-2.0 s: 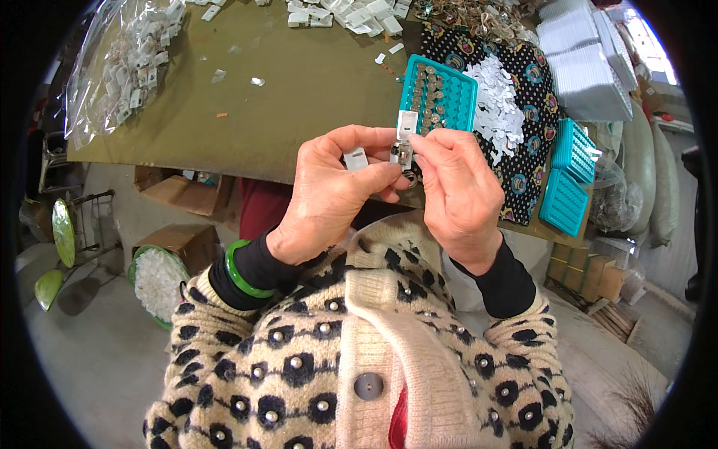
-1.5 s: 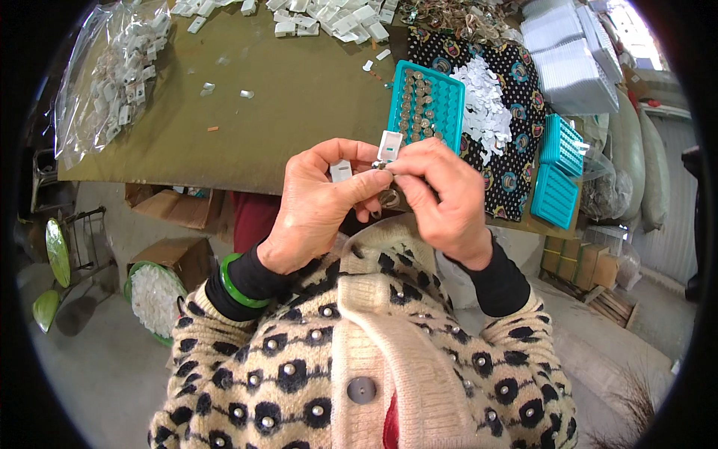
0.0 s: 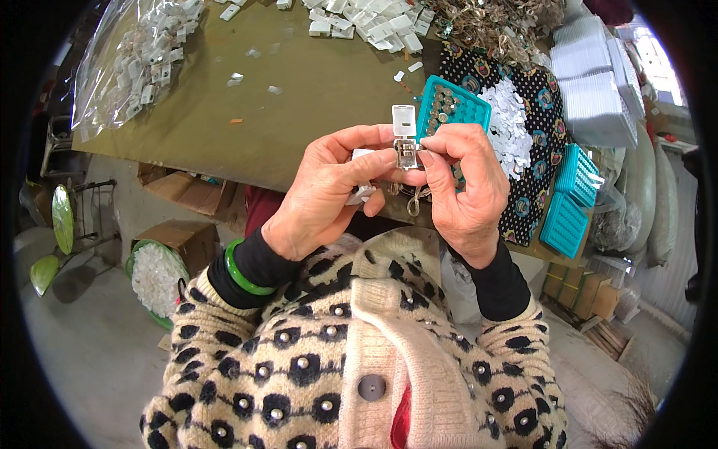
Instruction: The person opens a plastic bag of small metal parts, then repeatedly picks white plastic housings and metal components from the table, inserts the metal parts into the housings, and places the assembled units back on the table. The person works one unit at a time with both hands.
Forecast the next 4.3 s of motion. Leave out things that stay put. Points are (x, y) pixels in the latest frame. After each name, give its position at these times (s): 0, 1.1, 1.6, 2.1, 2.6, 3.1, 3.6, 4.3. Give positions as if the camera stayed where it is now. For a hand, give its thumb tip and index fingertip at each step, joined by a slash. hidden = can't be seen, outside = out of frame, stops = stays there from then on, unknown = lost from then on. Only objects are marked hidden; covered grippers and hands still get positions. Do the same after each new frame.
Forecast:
white hinged plastic housing: (405, 137) (400, 145) (399, 151) (387, 159) (376, 175) (364, 160) (385, 164) (393, 172)
closed white plastic housing: (362, 161) (349, 164) (358, 160) (343, 165) (352, 216) (336, 197) (358, 196) (355, 199)
small white plastic tab: hidden hidden hidden hidden hidden (498, 177) (500, 178) (512, 165)
left hand: (390, 150)/(404, 131) (383, 167)/(386, 146) (379, 151)/(389, 141) (367, 157)/(375, 146) (359, 154)/(363, 175) (349, 162)/(356, 137) (371, 162)/(381, 142) (377, 164)/(393, 148)
right hand: (425, 154)/(431, 145) (403, 157)/(406, 139) (417, 136)/(416, 122) (391, 168)/(388, 141) (358, 177)/(372, 150) (503, 181)/(508, 174) (497, 185)/(504, 176) (514, 168)/(511, 161)

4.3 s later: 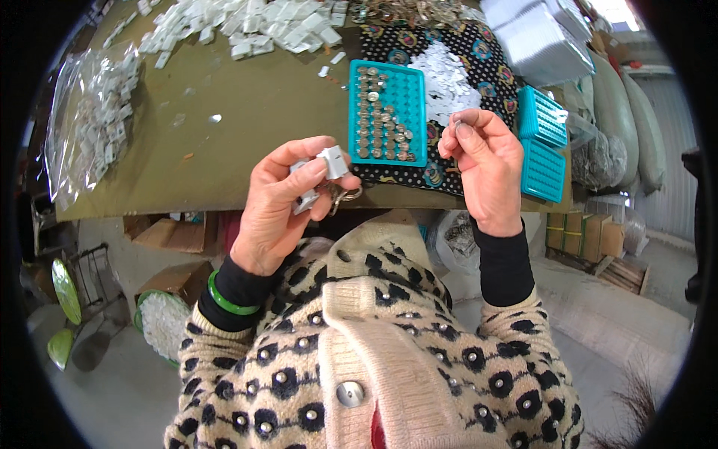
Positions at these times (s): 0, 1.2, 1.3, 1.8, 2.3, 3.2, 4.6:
white hinged plastic housing: (333, 163) (334, 168) (338, 172) (356, 176) (362, 177) (75, 98) hidden
closed white plastic housing: (304, 199) (300, 206) (304, 209) (324, 213) (328, 213) hidden hidden
small white plastic tab: (458, 122) (344, 161) (349, 164) (366, 168) (371, 172) hidden hidden
left hand: (316, 160)/(328, 140) (316, 159)/(323, 158) (325, 164)/(329, 163) (343, 162)/(349, 167) (348, 166)/(353, 171) (84, 89)/(82, 77) (267, 144)/(251, 158)
right hand: (461, 125)/(456, 119) (360, 159)/(359, 156) (361, 161)/(361, 156) (378, 167)/(377, 163) (385, 177)/(384, 169) (373, 168)/(375, 163) outside

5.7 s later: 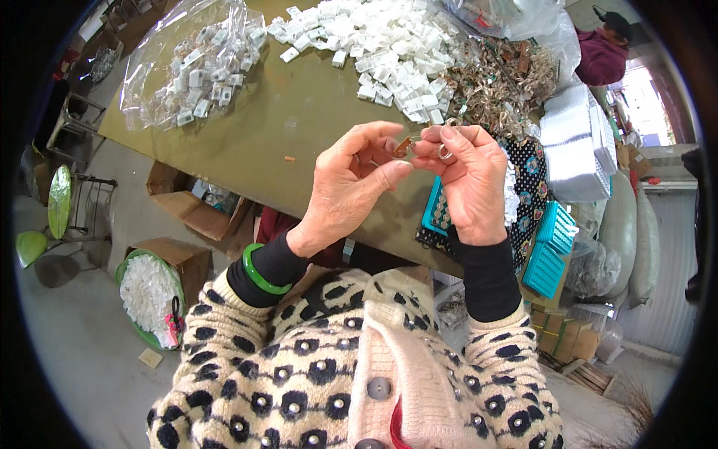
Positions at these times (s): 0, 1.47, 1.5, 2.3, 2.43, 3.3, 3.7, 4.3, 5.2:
white hinged plastic housing: hidden hidden hidden (382, 109) (378, 112) (410, 168) (403, 173) stops
small circuit board with coiled wire: (408, 146) (432, 197) (433, 196) (436, 193) (446, 184) (418, 180) (414, 188) stops
left hand: (401, 162)/(399, 132) (423, 184)/(423, 197) (426, 185)/(426, 198) (364, 112)/(366, 104) (364, 116)/(371, 106) (400, 193)/(402, 165) (395, 195)/(397, 172) (400, 198)/(400, 178) (402, 189)/(393, 177)
right hand: (450, 128)/(446, 130) (432, 205)/(439, 199) (434, 204)/(440, 199) (442, 200)/(437, 194) (453, 192)/(450, 188) (425, 189)/(425, 192) (423, 193)/(425, 196) (419, 194)/(419, 195) (416, 196)/(421, 196)

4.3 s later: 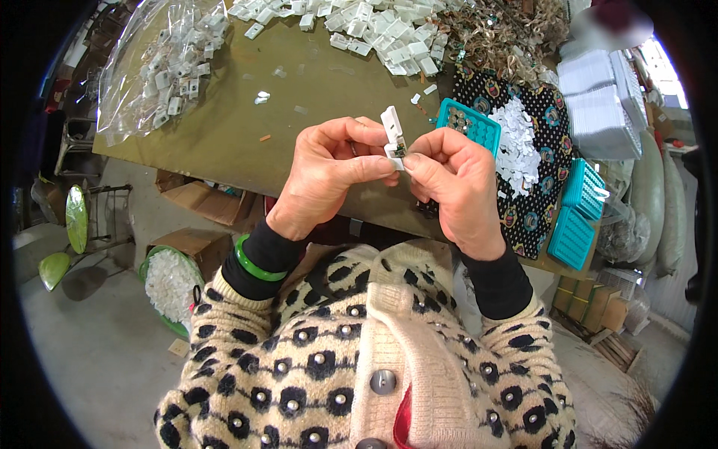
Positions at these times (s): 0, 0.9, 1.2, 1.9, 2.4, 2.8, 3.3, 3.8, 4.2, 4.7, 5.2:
white hinged plastic housing: (394, 138) (391, 136) (370, 132) (352, 127) (403, 163) (384, 162) (381, 163) (407, 156) (411, 155) (411, 161) (405, 164)
small circuit board with coiled wire: (403, 154) (402, 155) (394, 156) (383, 152) (391, 181) (397, 205) (401, 180) (416, 188) (411, 193) (406, 198) (401, 203)
silver button cell: hidden hidden hidden hidden hidden hidden hidden (465, 158) (443, 170) (418, 167) hidden
left hand: (386, 165)/(383, 142) (389, 154)/(376, 142) (369, 148)/(366, 132) (356, 141)/(354, 113) (391, 181)/(392, 166) (382, 172)/(384, 159) (389, 167)/(390, 156) (402, 174)/(409, 149) (408, 177)/(410, 150) (406, 185)/(408, 159) (402, 181)/(398, 172)
right hand: (408, 158)/(410, 159) (408, 160)/(411, 161) (400, 161)/(405, 162) (395, 158)/(395, 140) (396, 168)/(393, 159) (478, 178)/(482, 172) (481, 184)/(487, 182) (470, 169)/(472, 165) (449, 179)/(456, 173) (427, 174)/(425, 169) (453, 169)/(453, 163)

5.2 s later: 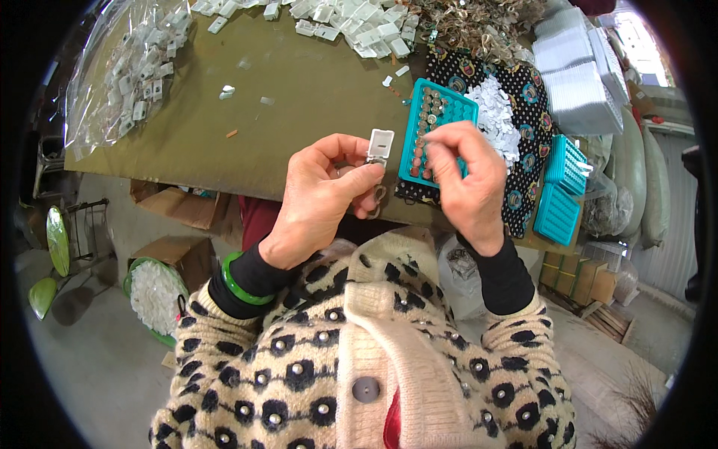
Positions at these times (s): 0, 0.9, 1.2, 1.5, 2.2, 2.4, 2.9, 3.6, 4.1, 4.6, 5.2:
white hinged plastic housing: (379, 149) (388, 128) (392, 126) (395, 128) (383, 138) (382, 141) (393, 162) (387, 149) (374, 153) (368, 172) (375, 160)
small circuit board with coiled wire: (378, 191) (382, 176) (383, 177) (384, 177) (387, 177) (385, 182) (382, 195) (376, 213) (372, 213) hidden hidden
silver button cell: hidden (446, 109) (427, 134) (411, 140) hidden hidden hidden hidden hidden hidden hidden
left hand: (377, 168)/(373, 158) (386, 127)/(387, 133) (390, 132)/(391, 132) (384, 138)/(391, 128) (369, 151)/(372, 141) (371, 159)/(371, 150) (375, 181)/(384, 161) (361, 153)/(368, 145) (356, 157)/(356, 146) (342, 154)/(352, 167) (374, 165)/(366, 147)
right hand: (431, 151)/(431, 145) (450, 109)/(454, 105) (434, 138)/(436, 132) (417, 145)/(422, 136) (389, 158)/(391, 146) (382, 167)/(395, 158) (387, 174)/(389, 137) (401, 141)/(401, 121) (375, 164)/(373, 139) (345, 175)/(357, 147) (484, 176)/(487, 166)

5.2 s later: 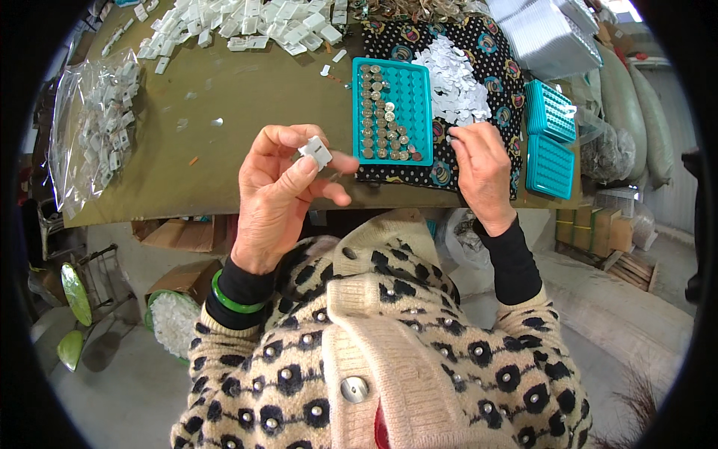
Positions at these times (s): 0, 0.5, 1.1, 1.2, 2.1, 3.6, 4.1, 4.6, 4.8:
white hinged plastic housing: (315, 154) (340, 154) (331, 164) (331, 165) (333, 169) (327, 147) (321, 148) (249, 147) (259, 156)
small circuit board with coiled wire: hidden hidden hidden hidden hidden hidden outside (283, 118) (287, 123)
small white plastic tab: (450, 137) (445, 145) (344, 157) (342, 158) (343, 164) hidden hidden hidden hidden
left hand: (313, 160)/(305, 143) (324, 150)/(339, 128) (313, 163)/(327, 141) (310, 163)/(327, 141) (320, 166)/(332, 150) (322, 136)/(333, 127) (313, 130)/(327, 126) (269, 120)/(283, 118) (283, 135)/(291, 126)
right hand: (456, 141)/(456, 131) (452, 147)/(457, 148) (348, 161)/(354, 154) (345, 161)/(350, 154) (353, 163)/(351, 160) (366, 31)/(355, 26) outside (294, 124)/(287, 109) (295, 125)/(293, 110)

